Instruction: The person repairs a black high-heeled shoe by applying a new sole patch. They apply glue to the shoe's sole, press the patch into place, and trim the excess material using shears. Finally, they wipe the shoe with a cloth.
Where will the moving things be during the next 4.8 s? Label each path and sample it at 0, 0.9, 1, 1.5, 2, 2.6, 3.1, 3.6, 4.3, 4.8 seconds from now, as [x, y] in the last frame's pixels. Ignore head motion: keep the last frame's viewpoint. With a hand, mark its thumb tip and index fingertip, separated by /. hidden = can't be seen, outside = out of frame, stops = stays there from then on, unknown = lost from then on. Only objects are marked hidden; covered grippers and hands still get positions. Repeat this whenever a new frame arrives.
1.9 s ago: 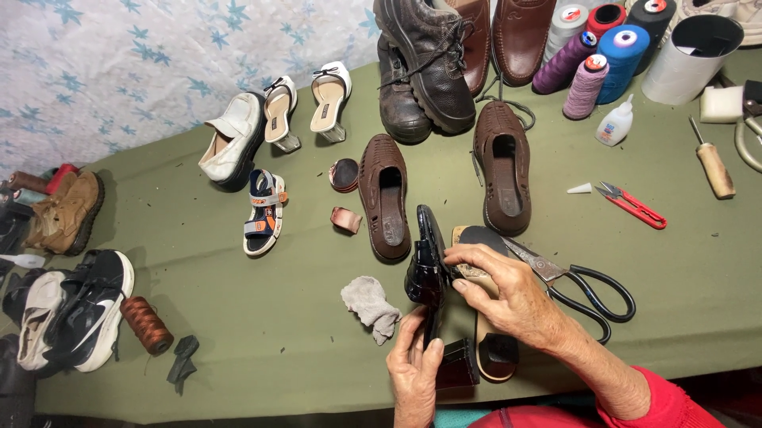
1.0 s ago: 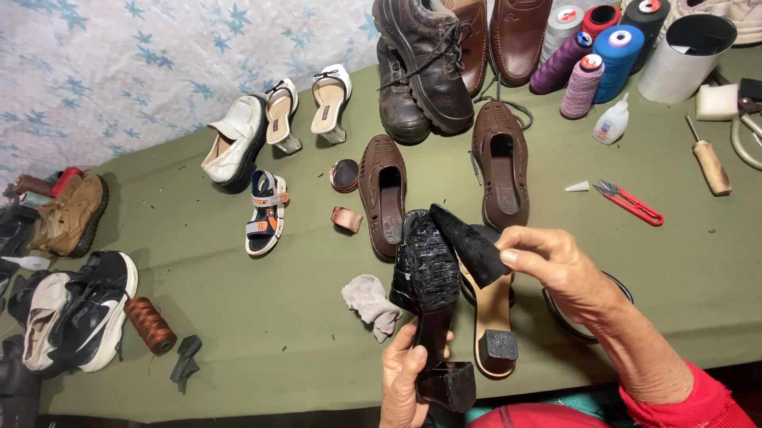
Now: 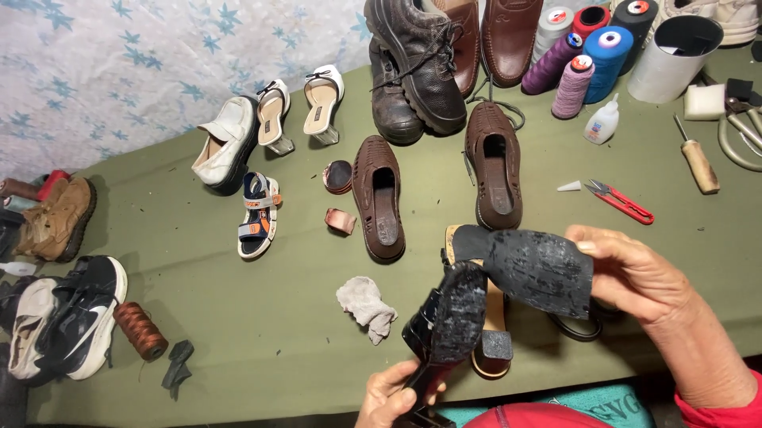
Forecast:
glossy black block-heel sandal: [443, 347] [335, 359] [308, 357] [276, 293] [302, 282] stops
large black rubber sole patch: [538, 271] [715, 174] [721, 190] [650, 195] [611, 221] [607, 231] [565, 248] [520, 239] [485, 232] [460, 256]
small rounded black rubber patch: [472, 241] [472, 241] [472, 241] [472, 241] [472, 241] [487, 243] [437, 262] [388, 286] stops
left hand: [413, 395]/[415, 365] [315, 413]/[319, 383] [299, 414]/[303, 380] [269, 322]/[283, 308] [248, 323]/[250, 312] [453, 255]/[458, 263] [410, 264]/[411, 268] [468, 301]/[463, 285] [478, 313]/[475, 320] [478, 321]/[477, 322]
right hand: [579, 248]/[575, 255] [686, 190]/[693, 145] [685, 195]/[682, 183] [671, 207]/[674, 206] [659, 231]/[652, 231] [657, 243]/[653, 236] [609, 249]/[606, 256] [558, 232]/[557, 245] [521, 238]/[522, 244] [474, 276]/[487, 294]

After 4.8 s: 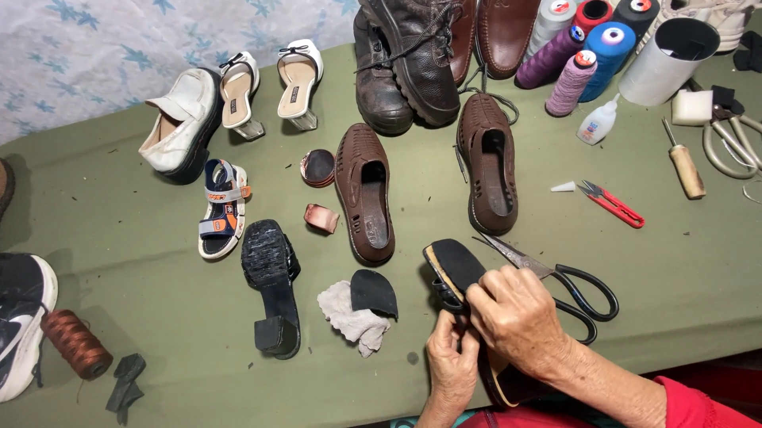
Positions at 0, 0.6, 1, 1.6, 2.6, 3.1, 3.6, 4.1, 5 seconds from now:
black heeled sandal with tan sole: [474, 319] [468, 322] [468, 326] [467, 330] [487, 340] [496, 342] [470, 324] [470, 320] [474, 310]
large black rubber sole patch: [458, 266] [460, 266] [454, 269] [450, 275] [480, 299] [495, 300] [462, 274] [463, 270] [459, 263]
left hand: [469, 330]/[468, 331] [457, 319]/[443, 284] [429, 306]/[456, 282] [427, 303]/[455, 281] [469, 321]/[468, 289] [479, 319]/[480, 285] [443, 298]/[440, 274] [441, 290]/[449, 274] [465, 289]/[451, 260]
right hand: [474, 289]/[487, 307] [466, 297]/[471, 300] [460, 301]/[462, 300] [447, 316]/[452, 307] [480, 286]/[479, 238] [474, 261]/[485, 195] [472, 301]/[491, 225] [504, 274]/[512, 212] [513, 272]/[514, 230]

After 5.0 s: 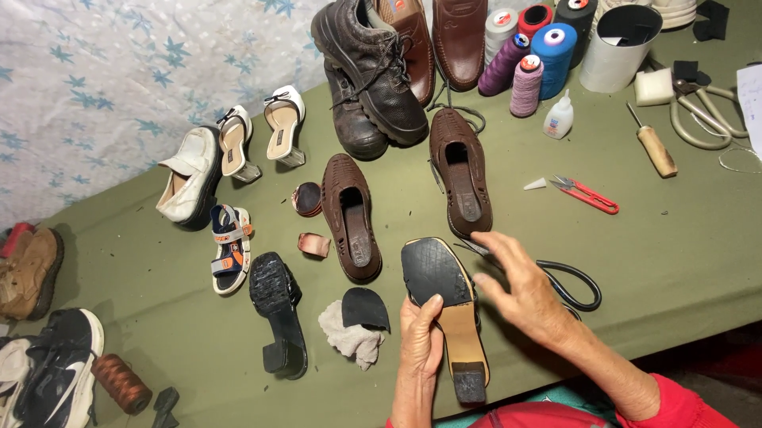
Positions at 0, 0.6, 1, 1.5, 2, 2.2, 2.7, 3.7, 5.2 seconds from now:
black heeled sandal with tan sole: [452, 315] [451, 318] [445, 312] [445, 301] [437, 284] [440, 285] [443, 289] [449, 316] [450, 321]
large black rubber sole patch: [436, 272] [433, 274] [424, 268] [424, 256] [419, 240] [422, 237] [423, 242] [431, 265] [432, 269]
small white glue bottle: [558, 118] [558, 118] [558, 118] [558, 118] [558, 118] [558, 118] [560, 126] [498, 260] [495, 258]
left hand: [441, 297]/[431, 270] [437, 295]/[430, 272] [426, 288]/[423, 266] [428, 277]/[422, 252] [411, 258]/[416, 243] [415, 253]/[427, 235] [417, 257]/[428, 241] [422, 285]/[418, 276] [421, 290]/[413, 284]
right hand: [479, 275]/[475, 235] [451, 287]/[448, 278] [445, 299]/[438, 272] [447, 285]/[439, 259] [560, 155]/[597, 132] [555, 134]/[587, 116] [551, 136]/[572, 118] [515, 253]/[495, 241] [515, 240]/[495, 245]

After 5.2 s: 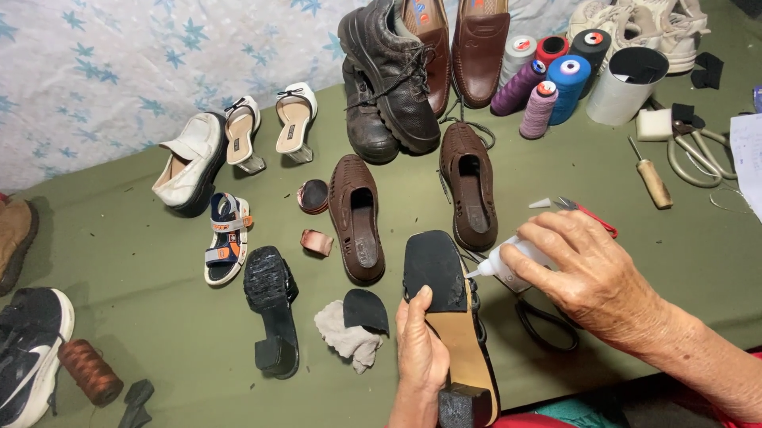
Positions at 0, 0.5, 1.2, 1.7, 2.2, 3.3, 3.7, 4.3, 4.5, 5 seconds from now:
black heeled sandal with tan sole: [449, 325] [450, 327] [431, 345] [439, 349] [447, 352] [445, 346] [446, 344] [432, 343] [428, 344] [423, 343]
large black rubber sole patch: [435, 272] [438, 275] [421, 310] [430, 317] [452, 326] [458, 324] [464, 322] [468, 324] [462, 321] [466, 307]
small white glue bottle: [511, 262] [508, 253] [515, 256] [521, 258] [516, 254] [512, 255] [511, 257] [510, 270] [504, 275] [491, 287]
left hand: [425, 291]/[413, 287] [430, 294]/[419, 287] [412, 327]/[409, 293] [421, 332]/[418, 294] [445, 346]/[442, 310] [449, 347]/[436, 317] [454, 347]/[444, 324] [453, 346]/[437, 340] stops
right hand: [532, 245]/[511, 249] [533, 240]/[512, 241] [524, 262]/[512, 244] [531, 257]/[514, 248] [531, 254]/[511, 243] [539, 238]/[511, 247] [535, 248]/[512, 248] [532, 261]/[513, 259] [526, 268]/[506, 264] [506, 276]/[497, 280]

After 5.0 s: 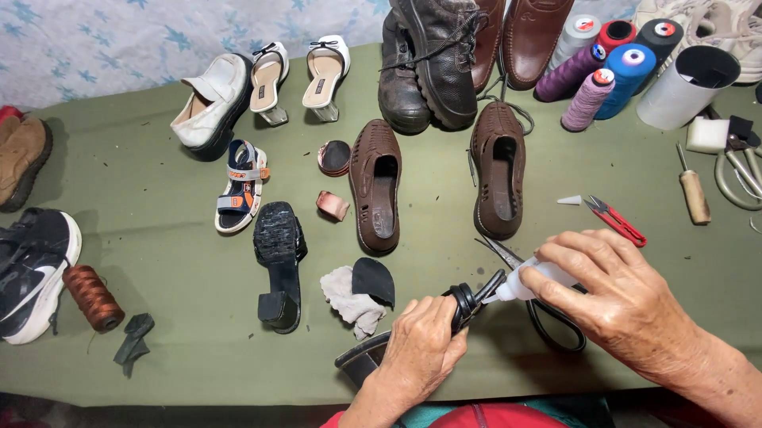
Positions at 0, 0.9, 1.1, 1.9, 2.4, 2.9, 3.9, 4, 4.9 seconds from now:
black heeled sandal with tan sole: [435, 325] [435, 326] [435, 327] [451, 309] [448, 300] [460, 297] [448, 284] stops
large black rubber sole patch: [485, 296] [489, 297] [489, 299] [453, 271] [446, 259] [460, 256] [440, 235] [437, 234] [434, 238]
small white glue bottle: [530, 281] [528, 289] [541, 275] [606, 143] stops
left hand: [463, 329]/[450, 320] [463, 330]/[453, 323] [463, 332]/[451, 325] [448, 289]/[442, 258] [440, 273]/[437, 248] [456, 269]/[453, 245] [448, 252]/[445, 238] [446, 248]/[443, 235] [445, 257]/[441, 243]
right hand: [544, 272]/[532, 274] [536, 287]/[525, 284] [559, 275]/[541, 269] [597, 152]/[619, 141] [594, 157]/[632, 131] [480, 237]/[496, 190] [456, 256]/[444, 247] [455, 257]/[442, 247] [461, 247]/[442, 236]

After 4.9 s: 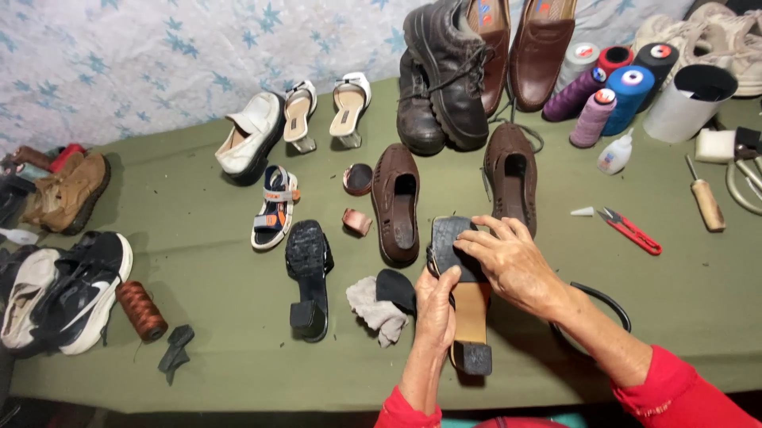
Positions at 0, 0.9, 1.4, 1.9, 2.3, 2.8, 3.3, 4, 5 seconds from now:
black heeled sandal with tan sole: [463, 290] [456, 293] [460, 303] [489, 324] [369, 352] [322, 369] [299, 375] [277, 395] [294, 382]
large black rubber sole patch: [452, 247] [446, 250] [452, 257] [493, 280] [346, 308] [293, 331] [265, 344] [244, 368] [267, 353]
small rounded black rubber patch: [395, 290] [395, 290] [395, 290] [395, 290] [395, 290] [398, 285] [420, 272] [299, 238] [300, 241]
left hand: [463, 264]/[459, 251] [438, 267]/[444, 254] [442, 275]/[456, 255] [484, 297]/[481, 275] [346, 335]/[335, 332] [293, 357]/[292, 348] [270, 370]/[268, 351] [245, 395]/[245, 389] [268, 378]/[265, 376]
right hand: [479, 256]/[460, 247] [576, 342]/[580, 320] [586, 328]/[589, 311] [537, 290]/[510, 271] [459, 301]/[453, 281] [422, 298]/[424, 298] [430, 272]/[430, 277] [310, 229]/[304, 234] [330, 242]/[322, 244]

